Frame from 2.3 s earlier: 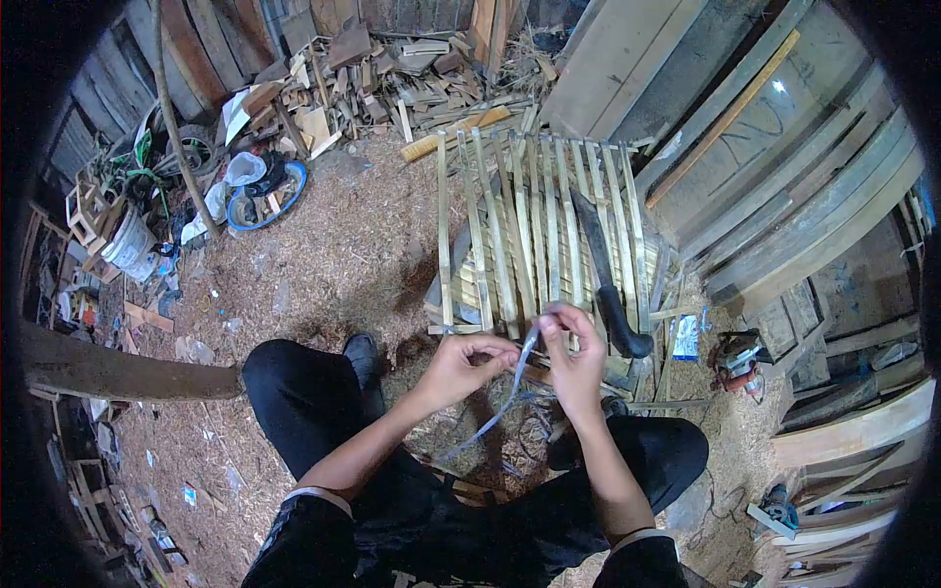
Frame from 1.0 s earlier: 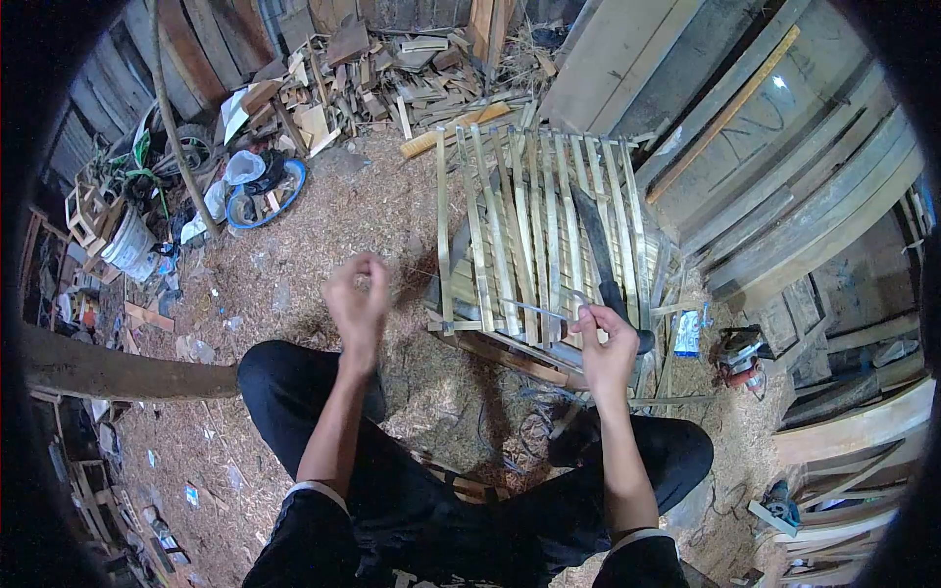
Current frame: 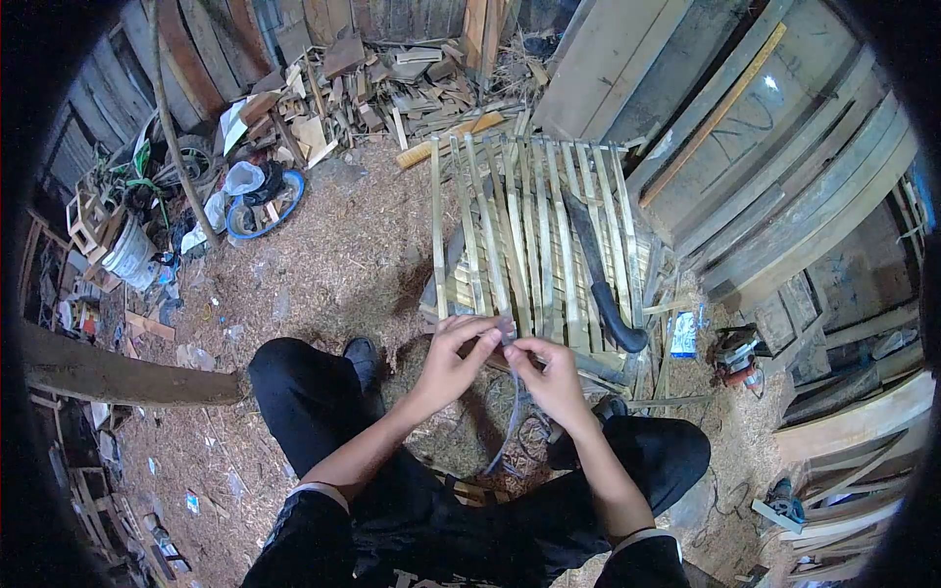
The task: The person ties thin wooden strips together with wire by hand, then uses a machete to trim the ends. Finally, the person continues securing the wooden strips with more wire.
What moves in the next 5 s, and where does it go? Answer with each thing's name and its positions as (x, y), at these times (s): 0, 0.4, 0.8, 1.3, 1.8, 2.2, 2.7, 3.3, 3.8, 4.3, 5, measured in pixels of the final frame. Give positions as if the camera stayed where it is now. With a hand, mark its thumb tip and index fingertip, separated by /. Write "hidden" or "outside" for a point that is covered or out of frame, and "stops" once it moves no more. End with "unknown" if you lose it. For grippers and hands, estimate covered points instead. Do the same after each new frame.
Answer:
gray plastic tying strip: (516, 390) (485, 343) (510, 342) (506, 343) (504, 333) (510, 336) (505, 344) (506, 346) (510, 327) (502, 329) (501, 328)
right hand: (510, 353)/(511, 347) (496, 357)/(497, 345) (513, 336)/(512, 330) (515, 347)/(517, 338) (520, 333)/(519, 330) (524, 339)/(526, 333) (512, 352)/(512, 344) (514, 348)/(515, 344) (522, 327)/(517, 321) (504, 334)/(506, 324) (511, 341)/(506, 326)

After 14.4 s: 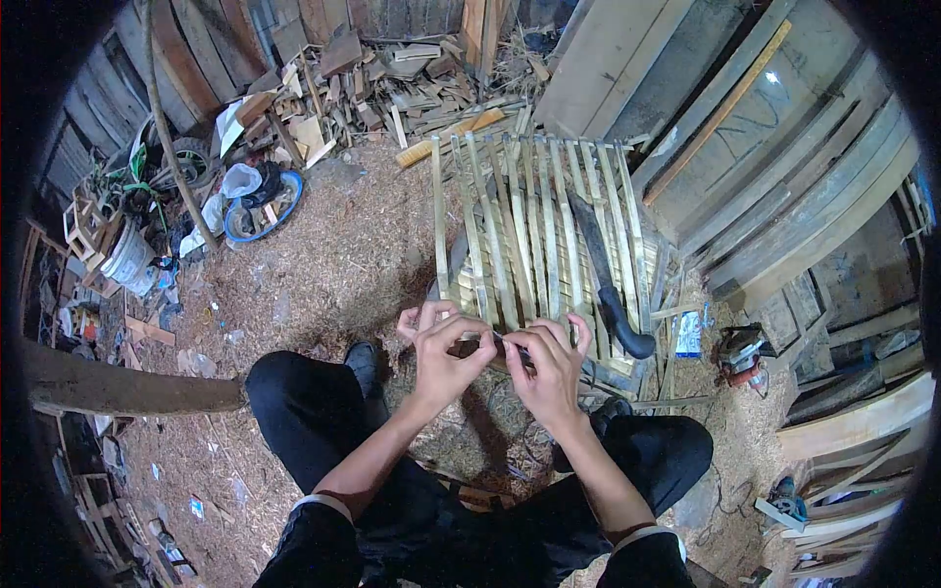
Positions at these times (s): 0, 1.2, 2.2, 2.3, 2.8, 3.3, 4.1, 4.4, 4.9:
gray plastic tying strip: (498, 337) (495, 326) (501, 337) (503, 340) (508, 336) (515, 328) (500, 335) (504, 334) (502, 324)
left hand: (488, 338)/(484, 331) (494, 337)/(494, 330) (497, 337)/(498, 333) (499, 340)/(498, 334) (503, 343)/(503, 314) (504, 348)/(506, 339) (499, 338)/(496, 333) (499, 341)/(498, 335) (502, 347)/(497, 340)

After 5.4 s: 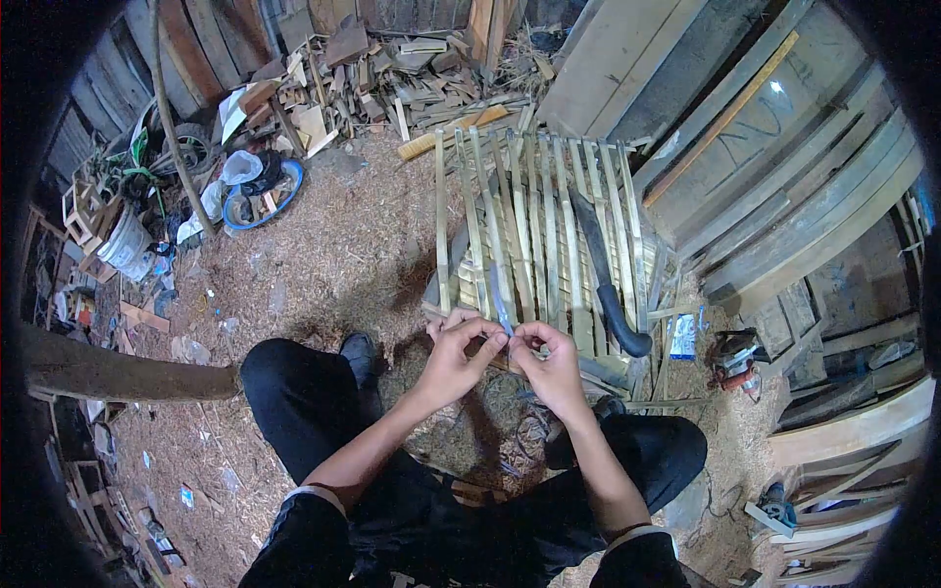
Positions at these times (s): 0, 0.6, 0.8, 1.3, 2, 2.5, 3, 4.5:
gray plastic tying strip: (503, 315) (508, 315) (501, 319) (505, 323) (517, 313) (504, 316) (535, 345) (586, 365)
thin gray tying strand: hidden hidden hidden hidden (455, 318) (381, 291) (422, 291) (493, 323)
left hand: (504, 343)/(501, 335) (497, 336)/(498, 332) (496, 336)/(496, 331) (502, 344)/(499, 335) (436, 312)/(435, 310) (359, 290)/(357, 289) (401, 305)/(396, 300) (472, 340)/(478, 308)
right hand: (510, 342)/(511, 338) (526, 329)/(523, 323) (520, 333)/(517, 322) (510, 339)/(510, 328) (574, 325)/(570, 327) (610, 338)/(613, 337) (599, 369)/(603, 361) (512, 329)/(517, 327)

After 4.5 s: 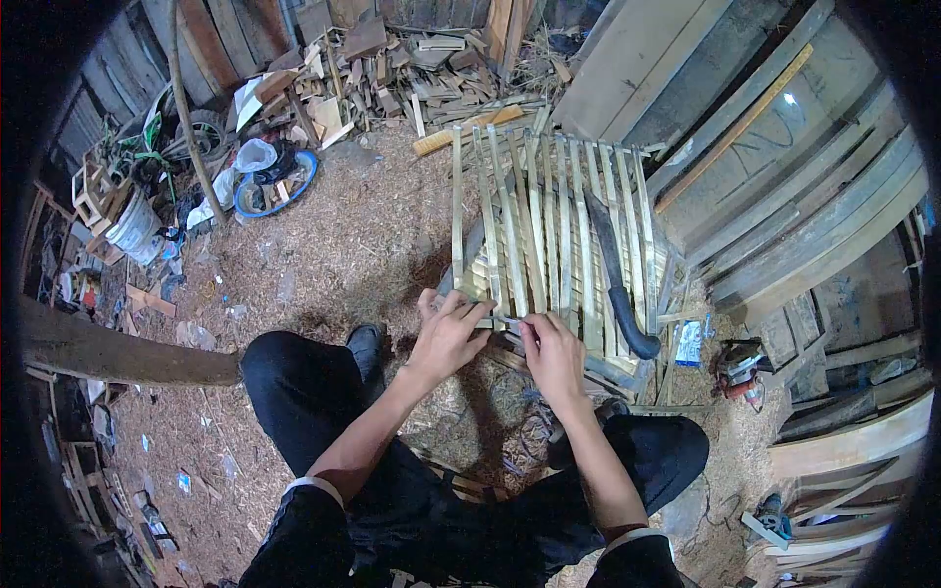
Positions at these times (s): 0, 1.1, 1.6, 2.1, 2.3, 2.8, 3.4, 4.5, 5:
thin gray tying strand: (506, 319) (488, 330) (488, 338) (485, 334) (484, 333) (482, 329) (483, 337) (490, 333) (494, 332)
left hand: (484, 335)/(492, 303) (469, 335)/(463, 309) (484, 367)/(477, 345) (484, 357)/(471, 328) (484, 360)/(467, 328) (477, 337)/(472, 321) (487, 360)/(482, 355) (493, 355)/(495, 344) (501, 347)/(502, 337)
right hand: (525, 325)/(530, 323) (498, 336)/(502, 317) (508, 326)/(512, 313) (501, 332)/(503, 319) (503, 330)/(505, 320) (504, 331)/(500, 319) (511, 338)/(509, 321) (510, 345)/(495, 329) (516, 347)/(509, 323)

